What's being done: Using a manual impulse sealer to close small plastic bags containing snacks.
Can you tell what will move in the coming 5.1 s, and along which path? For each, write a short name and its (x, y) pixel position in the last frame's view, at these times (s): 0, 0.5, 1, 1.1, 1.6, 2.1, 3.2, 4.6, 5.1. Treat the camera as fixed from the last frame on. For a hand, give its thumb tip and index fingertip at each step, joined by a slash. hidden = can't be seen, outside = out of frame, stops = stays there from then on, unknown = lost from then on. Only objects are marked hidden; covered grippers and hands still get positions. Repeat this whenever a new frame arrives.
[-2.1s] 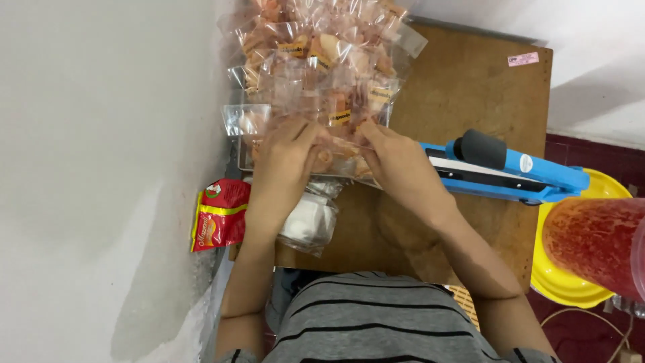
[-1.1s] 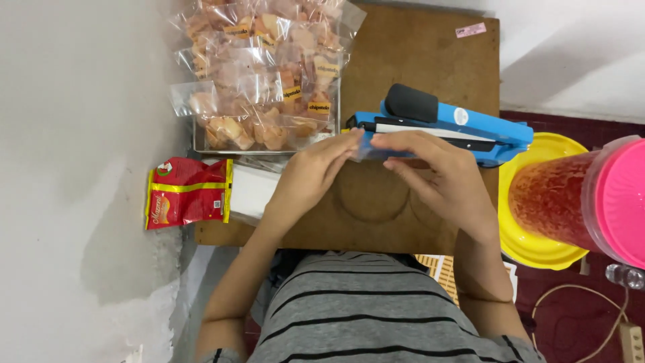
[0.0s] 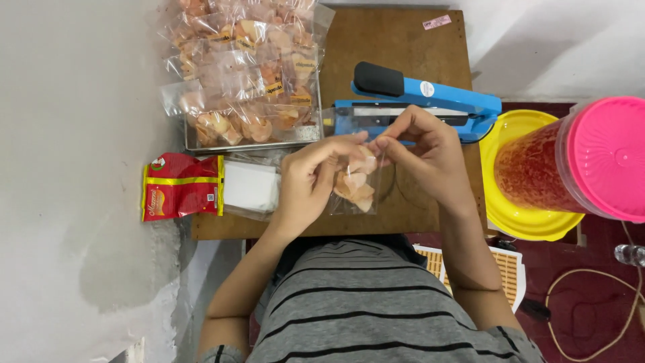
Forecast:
small clear bag of chips: (355, 174) (362, 173) (324, 170) (321, 167) (362, 146) (399, 129) (402, 118) (401, 117) (405, 106)
blue impulse sealer with black-grip lever: (415, 104) (415, 104) (415, 104) (415, 104) (415, 104) (415, 104) (424, 91) (412, 104) (412, 103)
left hand: (342, 145)/(369, 156) (366, 163)/(363, 127) (322, 155)/(313, 124) (319, 155)/(311, 127) (364, 141)/(359, 120) (386, 122)/(391, 113) (370, 77)/(381, 63) (351, 93)/(362, 81) (349, 90)/(361, 80)
right hand: (377, 141)/(385, 141) (379, 134)/(375, 131) (317, 182)/(315, 150) (315, 181)/(311, 152) (364, 153)/(361, 135) (396, 144)/(394, 126) (401, 131)/(396, 126) (417, 136)/(402, 127) (413, 111)/(404, 106)

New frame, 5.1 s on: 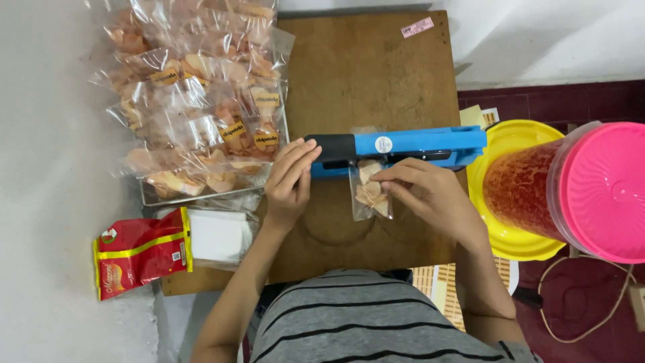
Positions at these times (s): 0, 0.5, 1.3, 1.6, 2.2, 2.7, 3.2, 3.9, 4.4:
small clear bag of chips: (371, 185) (368, 186) (367, 188) (367, 188) (367, 188) (353, 219) (334, 220) (314, 244) (309, 248)
left hand: (309, 161)/(321, 148) (305, 161)/(318, 152) (306, 160)/(319, 151) (306, 160)/(320, 151) (318, 161)/(333, 145) (303, 182)/(318, 160) (306, 216)/(276, 187) (297, 232)/(299, 224) (288, 238)/(246, 212)
right hand: (381, 184)/(372, 177) (385, 185)/(376, 181) (392, 145)/(386, 138) (374, 151)/(364, 134) (421, 176)/(415, 171) (361, 213)/(364, 197) (340, 215)/(341, 207) (323, 226)/(333, 220) (323, 237)/(331, 203)

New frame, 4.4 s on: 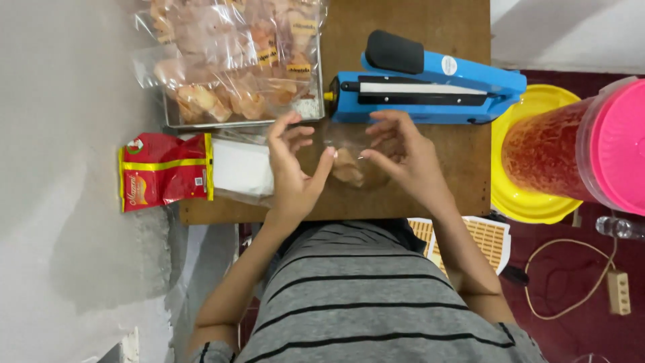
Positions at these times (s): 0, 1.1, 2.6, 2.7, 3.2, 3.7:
small clear bag of chips: (347, 164) (315, 141) (266, 113) (254, 109) (218, 11) (248, 61)
left hand: (330, 148)/(291, 115) (308, 141)/(301, 125) (270, 124)/(267, 109) (253, 118)/(237, 90) (195, 110)/(179, 91) (262, 99)/(232, 41)
right hand: (363, 153)/(375, 118) (315, 150)/(329, 128) (263, 110)/(265, 102) (258, 104)/(257, 94) (242, 2)/outside (259, 53)/(255, 48)

